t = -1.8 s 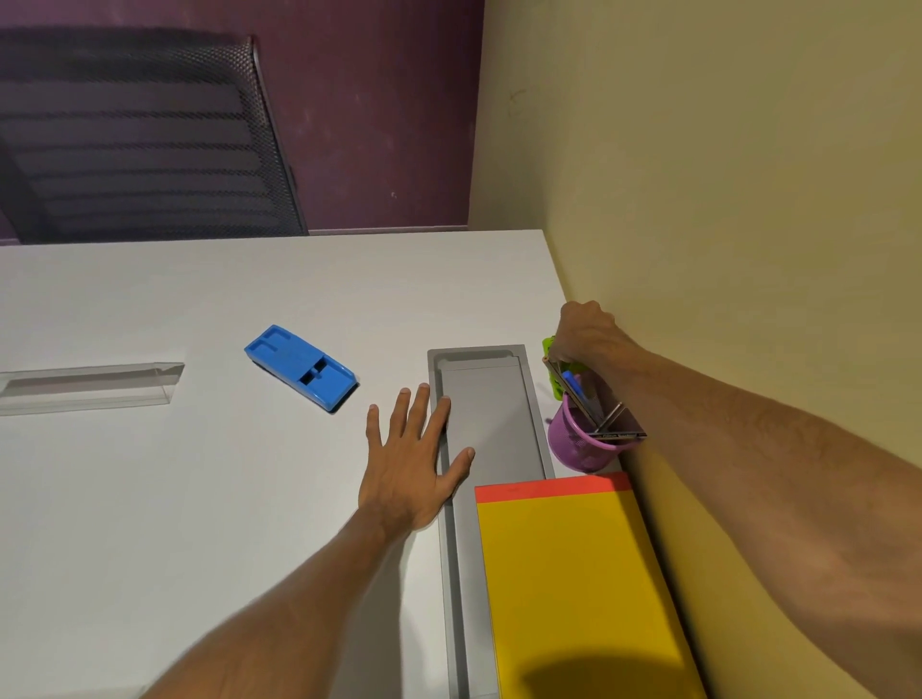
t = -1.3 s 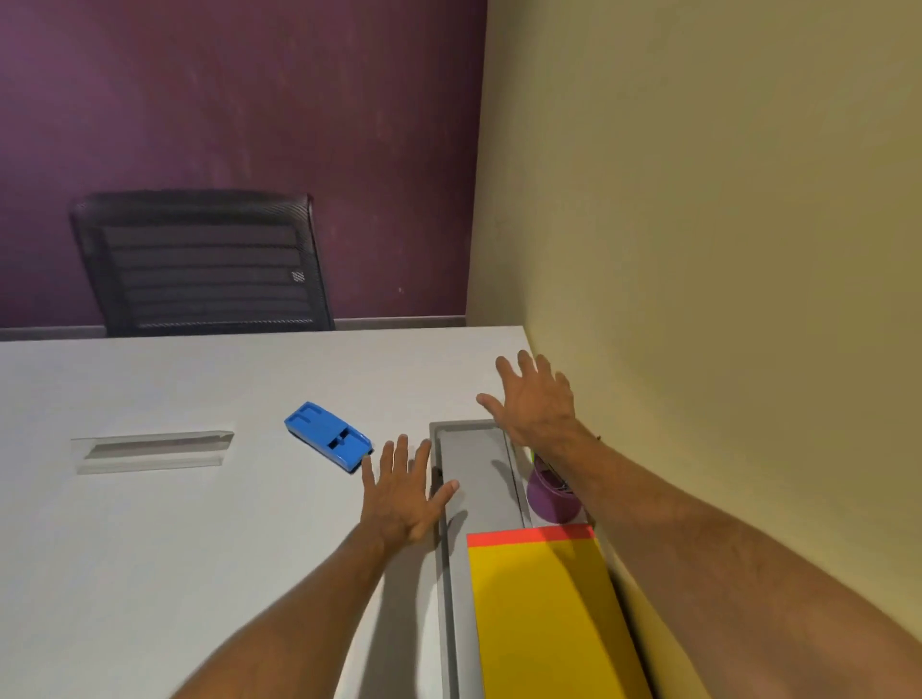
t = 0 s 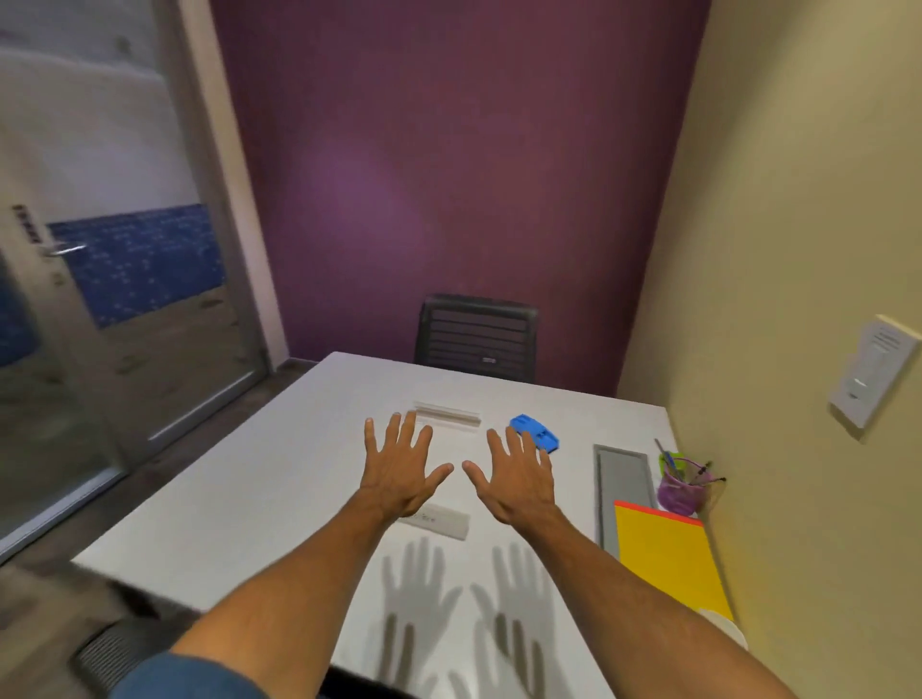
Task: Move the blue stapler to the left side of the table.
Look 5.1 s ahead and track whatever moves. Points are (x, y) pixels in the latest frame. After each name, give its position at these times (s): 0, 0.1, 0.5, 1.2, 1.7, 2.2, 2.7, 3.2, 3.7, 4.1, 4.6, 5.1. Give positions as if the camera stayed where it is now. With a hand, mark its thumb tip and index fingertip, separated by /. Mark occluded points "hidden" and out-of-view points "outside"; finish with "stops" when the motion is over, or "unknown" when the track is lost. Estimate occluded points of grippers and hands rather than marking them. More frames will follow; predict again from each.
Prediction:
left hand: (454, 461)/(430, 420) (426, 471)/(402, 426) (220, 523)/(181, 476) outside outside outside outside (104, 305)/(105, 294) (217, 276)/(222, 267) (288, 259)/(296, 252) (362, 254)/(371, 248) (435, 253)/(446, 248)
right hand: (467, 458)/(493, 427) (437, 469)/(463, 433) (234, 525)/(270, 468) outside outside outside outside/(28, 330) (113, 304)/(142, 298) (223, 277)/(247, 274) (291, 261)/(312, 260) (365, 258)/(384, 258) (436, 255)/(454, 256)

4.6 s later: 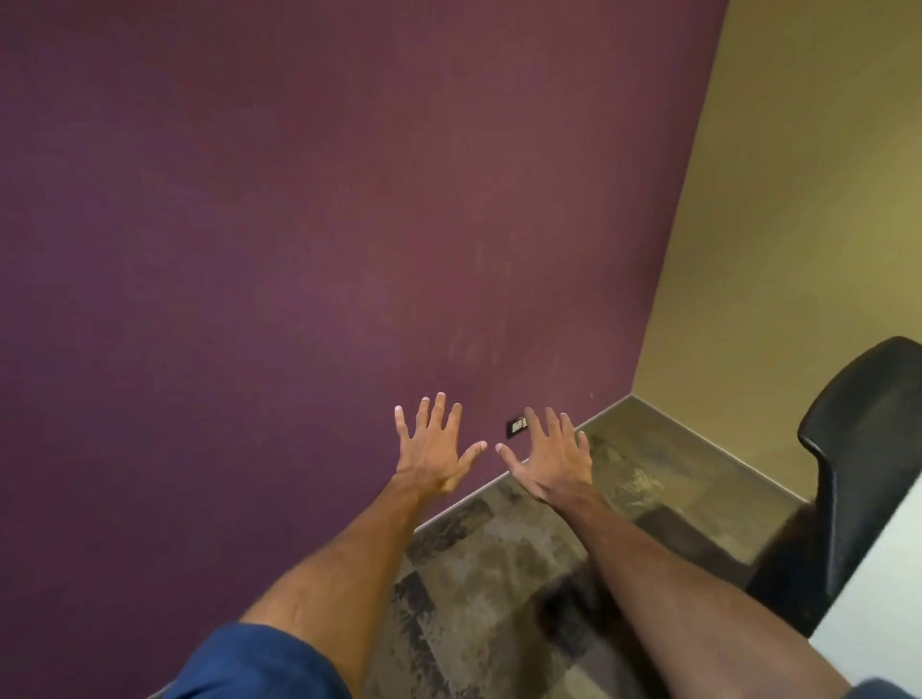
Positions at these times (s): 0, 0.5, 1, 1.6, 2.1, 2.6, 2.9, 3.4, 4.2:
left hand: (483, 438)/(455, 400) (583, 326)/(565, 302) (665, 282)/(660, 264) (785, 262)/(787, 247) outside outside outside outside outside
right hand: (501, 443)/(533, 407) (592, 329)/(622, 313) (673, 286)/(709, 279) (798, 257)/(840, 257) outside outside outside outside outside

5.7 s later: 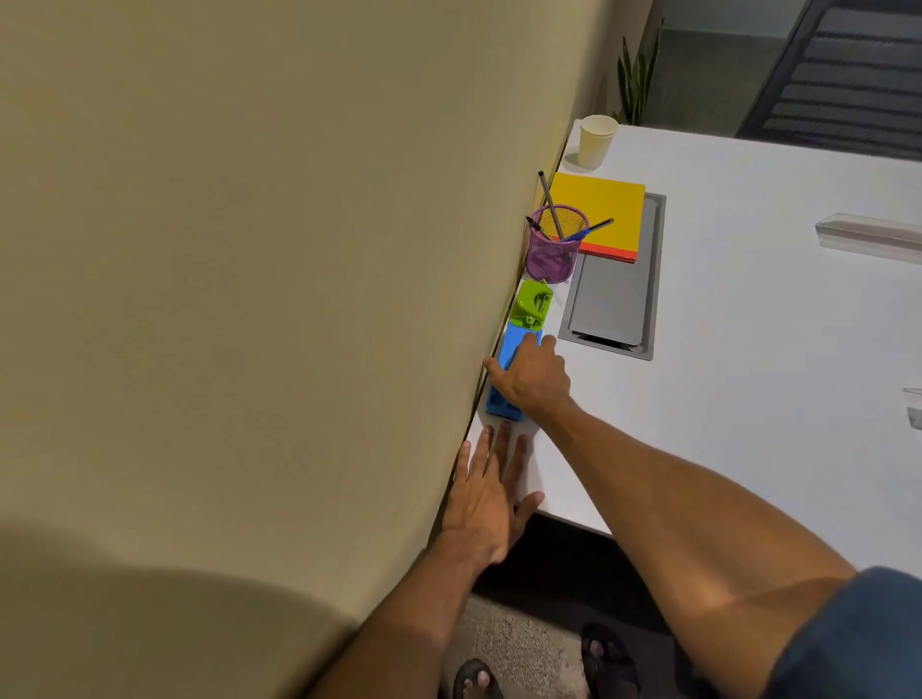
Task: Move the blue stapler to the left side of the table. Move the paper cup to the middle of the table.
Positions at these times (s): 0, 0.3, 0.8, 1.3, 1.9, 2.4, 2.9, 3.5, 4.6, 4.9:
left hand: (546, 488)/(525, 428) (547, 491)/(527, 427) (546, 486)/(520, 426) (600, 435)/(550, 377) (801, 413)/(717, 328) outside unknown
right hand: (489, 356)/(528, 341) (491, 360)/(525, 348) (508, 362)/(539, 336) (611, 389)/(616, 339) (850, 416)/(871, 341) outside unknown

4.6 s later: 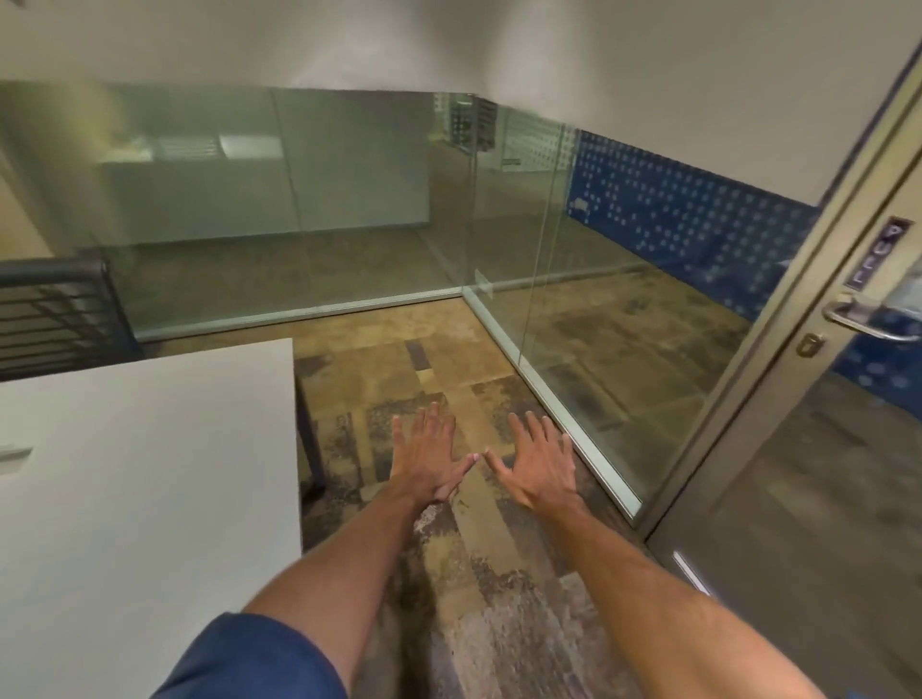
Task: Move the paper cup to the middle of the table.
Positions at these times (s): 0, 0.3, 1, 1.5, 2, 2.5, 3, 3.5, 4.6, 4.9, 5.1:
left hand: (477, 449)/(448, 408) (443, 381)/(417, 354) (377, 282)/(356, 271) (342, 237)/(319, 233) (270, 217)/(247, 215) (187, 208)/(160, 207) (88, 194)/(52, 195) outside outside outside outside
right hand: (486, 445)/(515, 412) (453, 377)/(476, 352) (388, 280)/(400, 266) (350, 233)/(356, 225) (278, 216)/(281, 210) (200, 203)/(196, 197) (95, 193)/(80, 186) outside outside outside outside

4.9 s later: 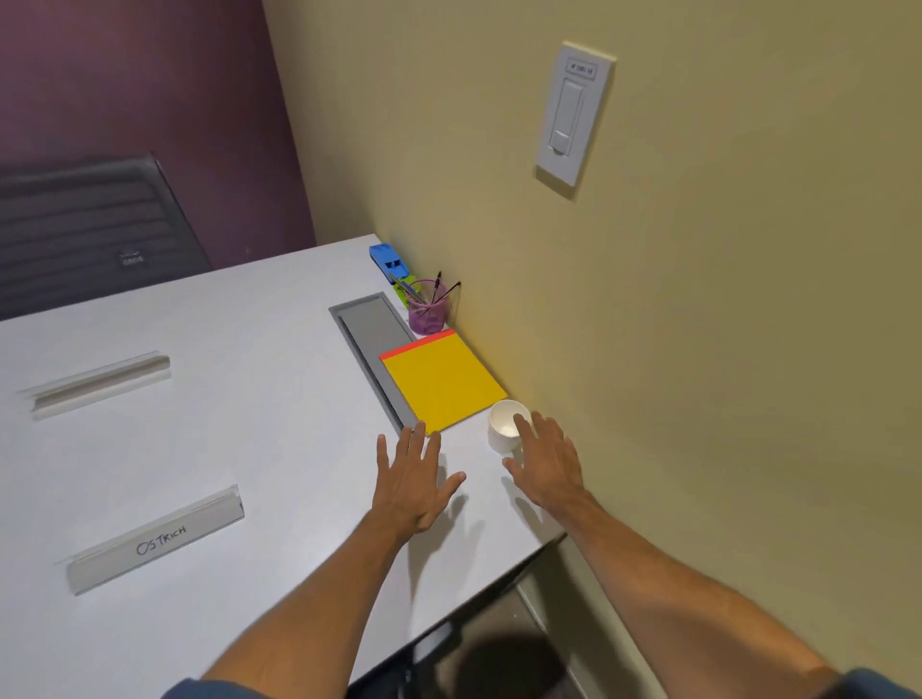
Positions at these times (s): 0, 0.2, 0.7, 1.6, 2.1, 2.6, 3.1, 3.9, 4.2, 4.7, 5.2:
white paper cup: (507, 422) (507, 422) (496, 418) (258, 446) (115, 524) (219, 471) (269, 429) (285, 426) stops
white paper cup: (503, 438) (503, 438) (493, 435) (250, 481) (131, 573) (85, 568) (131, 508) (138, 504) (67, 542) outside hidden
left hand: (464, 467)/(437, 425) (468, 467)/(440, 430) (452, 470)/(426, 435) (283, 508)/(247, 453) (153, 620)/(112, 563) (104, 606)/(56, 562) (157, 523)/(107, 496) (169, 515)/(117, 493) (103, 555)/(34, 536) outside unknown
right hand: (506, 458)/(519, 416) (505, 449)/(507, 402) (496, 435)/(487, 395) (248, 511)/(229, 421) (96, 587)/(78, 477) (200, 511)/(199, 430) (258, 454)/(254, 400) (244, 440)/(259, 392) (159, 456)/(181, 399) outside unknown

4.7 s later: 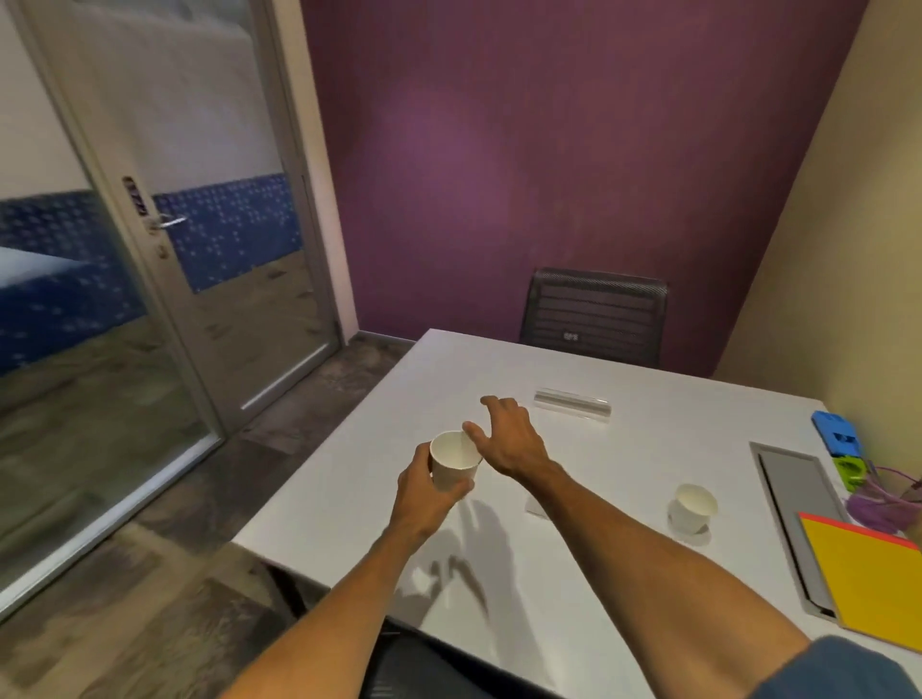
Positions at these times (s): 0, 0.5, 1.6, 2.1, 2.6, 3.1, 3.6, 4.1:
white paper cup: (454, 458) (162, 503) (158, 401) (219, 360) (297, 347) (392, 356) (449, 375) (487, 389)
left hand: (473, 483)/(446, 447) (186, 532)/(159, 488) (125, 418)/(107, 388) (189, 363)/(193, 339) (270, 348)/(287, 327) (368, 347)/(388, 332) (414, 354)/(447, 362) (442, 378)/(472, 386)
right hand: (460, 421)/(481, 397) (122, 541)/(152, 467) (146, 414)/(157, 383) (206, 370)/(227, 345) (283, 352)/(309, 337) (378, 358)/(406, 348) (437, 373)/(466, 370) (476, 384)/(504, 389)

